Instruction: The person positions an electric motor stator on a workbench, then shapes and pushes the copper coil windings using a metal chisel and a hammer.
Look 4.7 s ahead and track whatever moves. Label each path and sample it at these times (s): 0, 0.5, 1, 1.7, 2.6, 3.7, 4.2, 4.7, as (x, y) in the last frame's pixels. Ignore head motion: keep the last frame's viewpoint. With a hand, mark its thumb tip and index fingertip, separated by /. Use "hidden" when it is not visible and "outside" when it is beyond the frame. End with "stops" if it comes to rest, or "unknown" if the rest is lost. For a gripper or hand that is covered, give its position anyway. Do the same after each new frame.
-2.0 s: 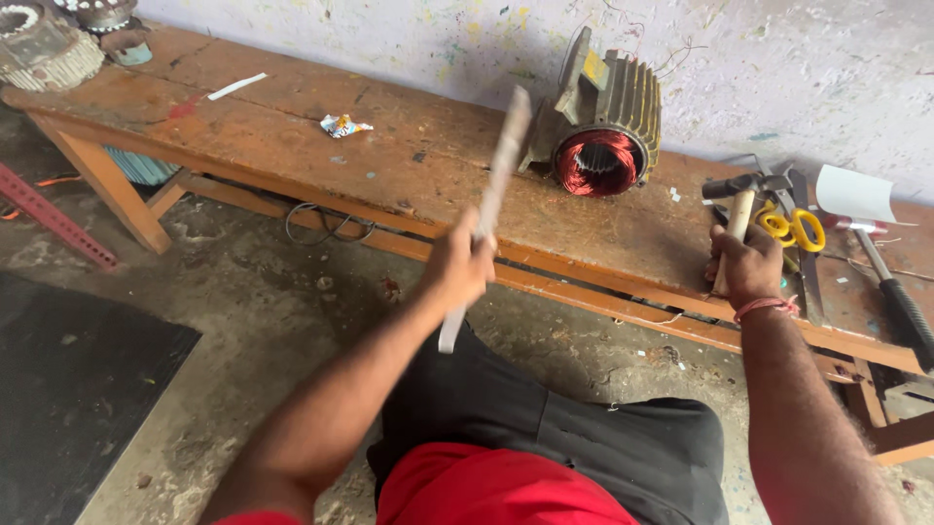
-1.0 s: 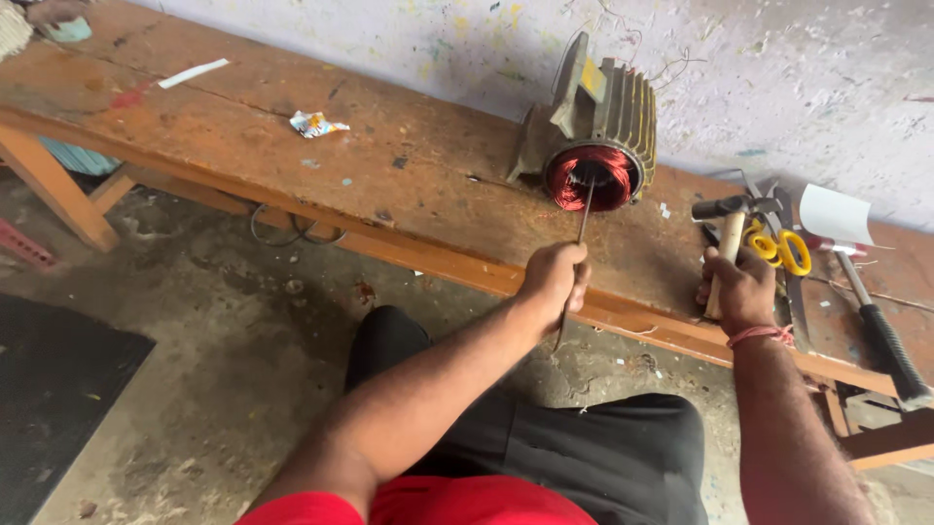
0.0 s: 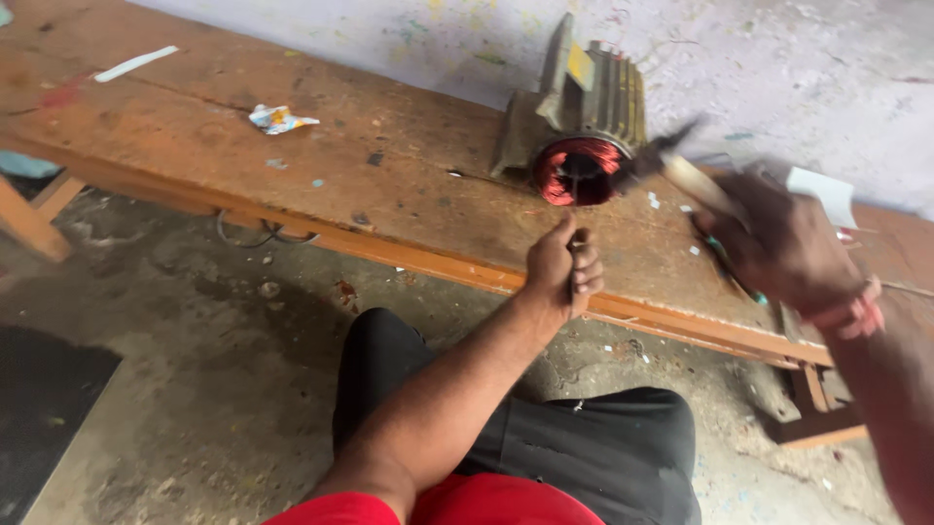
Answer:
flat metal chisel bar: (572, 245) (569, 249) (557, 251) (552, 262) (586, 252) (575, 269) (566, 279) (568, 282)
wooden-handled hammer: (703, 187) (650, 140) (687, 103) (631, 163) (732, 127) (622, 191) (645, 183) (647, 211)
left hand: (568, 214)/(586, 238) (562, 226)/(575, 248) (554, 227)/(568, 250) (556, 239)/(568, 260) (609, 245)/(600, 258) (594, 274)/(584, 290) (588, 284)/(578, 301) (585, 298)/(577, 309)
right hand: (707, 210)/(712, 181) (657, 171)/(654, 152) (671, 155)/(675, 128) (646, 197)/(647, 170) (728, 161)/(735, 134) (638, 212)/(636, 182) (650, 210)/(652, 177) (651, 233)/(654, 203)

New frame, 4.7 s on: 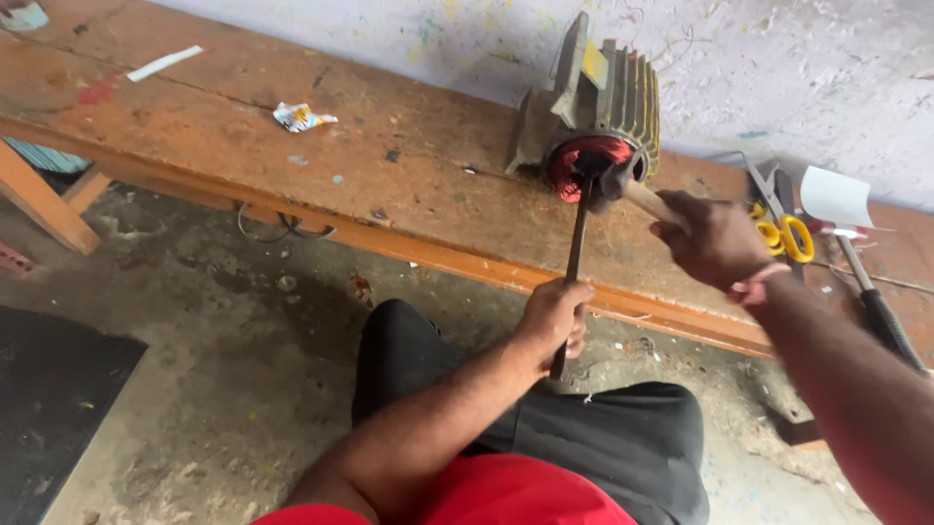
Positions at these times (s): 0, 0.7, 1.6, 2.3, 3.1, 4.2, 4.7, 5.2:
flat metal chisel bar: (572, 274) (594, 248) (592, 242) (585, 261) (567, 292) (435, 142) stops
wooden-handled hammer: (652, 204) (731, 215) (746, 134) (655, 182) (702, 203) (727, 235) (740, 230) (738, 232)
motor stator with copper windings: (594, 112) (594, 112) (594, 112) (594, 112) (594, 112) (594, 112) (615, 117) (627, 120)
left hand: (589, 290)/(581, 301) (612, 252)/(603, 264) (610, 245)/(608, 254) (597, 264)/(592, 275) (578, 324)/(566, 334) (566, 138)/(531, 60) (588, 96)/(579, 57) (625, 91)/(617, 40)
right hand: (656, 225)/(659, 196) (724, 230)/(717, 244) (735, 164)/(739, 148) (665, 189)/(677, 163) (682, 222)/(688, 212) (714, 247)/(714, 247) (716, 246)/(721, 245) (718, 260)/(738, 248)

